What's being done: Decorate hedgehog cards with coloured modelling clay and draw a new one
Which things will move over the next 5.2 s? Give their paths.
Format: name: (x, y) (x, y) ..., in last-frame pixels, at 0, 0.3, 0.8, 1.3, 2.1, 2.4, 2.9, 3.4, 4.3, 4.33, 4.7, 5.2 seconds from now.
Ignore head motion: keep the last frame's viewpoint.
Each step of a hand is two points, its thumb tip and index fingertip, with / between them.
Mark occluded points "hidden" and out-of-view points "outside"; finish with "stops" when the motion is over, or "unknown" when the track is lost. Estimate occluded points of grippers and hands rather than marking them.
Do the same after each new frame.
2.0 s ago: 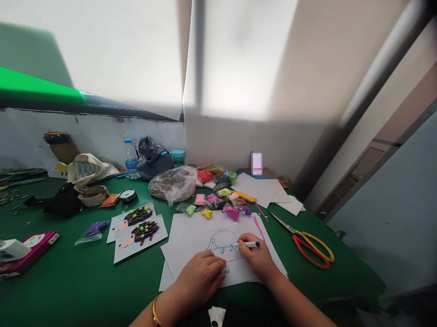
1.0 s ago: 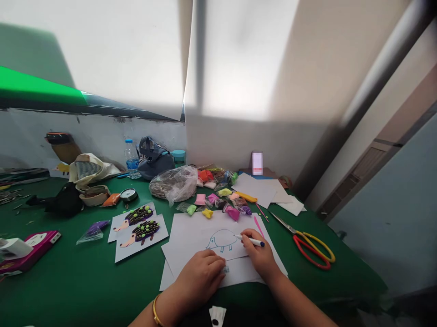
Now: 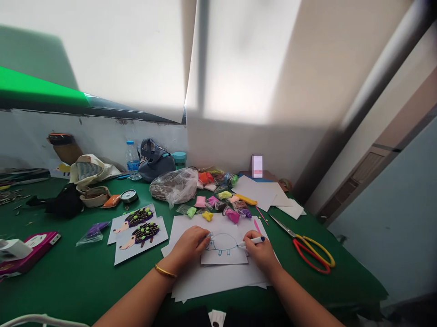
small translucent marker cap: (210, 235) (211, 235) (210, 235) (210, 235) (207, 230) stops
left hand: (210, 238)/(210, 240) (210, 238)/(210, 241) (210, 237)/(210, 241) (210, 237)/(210, 240) (206, 233)/(208, 233) (207, 232)/(208, 234) (207, 233)/(208, 233) stops

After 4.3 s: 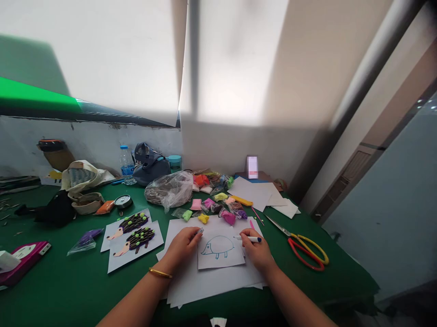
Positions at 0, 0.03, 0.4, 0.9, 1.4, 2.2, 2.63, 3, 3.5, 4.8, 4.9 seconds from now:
white marker with blue end: (248, 238) (248, 238) (248, 239) (248, 238) (249, 239) (246, 229) (237, 230) (229, 235) (226, 243) (232, 234) (231, 234)
left hand: (201, 233)/(203, 233) (201, 233)/(203, 234) (202, 234)/(203, 234) (201, 234)/(203, 233) (203, 234)/(204, 236) (202, 235)/(203, 236) (204, 236)/(206, 236) (206, 238)/(206, 243) stops
right hand: (243, 233)/(241, 238) (243, 233)/(241, 238) (243, 233)/(241, 239) (243, 234)/(241, 239) (243, 234)/(241, 238) (239, 229)/(237, 229) (232, 225)/(231, 230) (223, 235)/(221, 231) (221, 240)/(218, 244) (227, 234)/(226, 230) (227, 235)/(226, 231)

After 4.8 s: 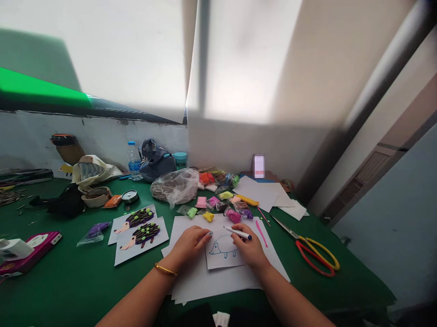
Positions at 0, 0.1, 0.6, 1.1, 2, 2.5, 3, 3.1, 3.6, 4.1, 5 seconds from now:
white marker with blue end: (238, 233) (237, 233) (235, 236) (234, 236) (232, 241) (233, 241) (232, 242) (233, 242) (233, 244) (234, 245) (238, 238)
right hand: (232, 233)/(232, 228) (233, 233)/(231, 230) (232, 233)/(229, 231) (231, 235)/(228, 233) (229, 237)/(225, 240) (230, 237)/(226, 240) (230, 238)/(226, 242) (231, 238)/(226, 242) (231, 240)/(226, 244) (232, 241)/(227, 246) (235, 235)/(230, 234)

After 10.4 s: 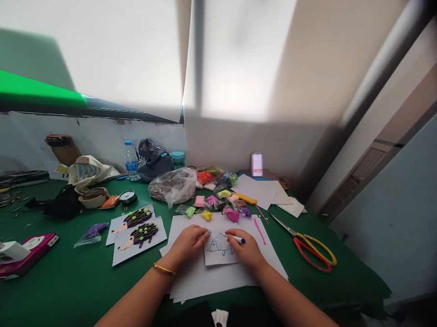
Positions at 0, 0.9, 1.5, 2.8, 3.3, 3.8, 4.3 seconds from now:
right hand: (230, 235)/(225, 233) (230, 236)/(226, 237) (232, 238)/(227, 240) (233, 239)/(229, 244) stops

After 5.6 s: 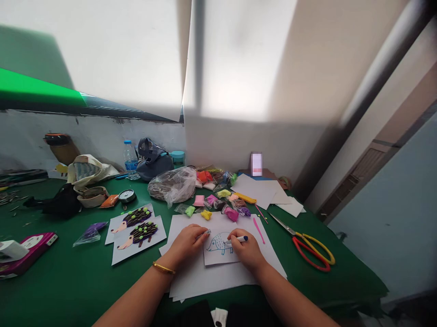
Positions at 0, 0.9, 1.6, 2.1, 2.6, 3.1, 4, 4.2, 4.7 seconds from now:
right hand: (234, 236)/(229, 241) (231, 234)/(226, 236) (231, 233)/(227, 234) (233, 232)/(229, 233) (234, 233)/(229, 236) (235, 234)/(230, 238) (238, 230)/(233, 235) (239, 229)/(234, 233) unknown

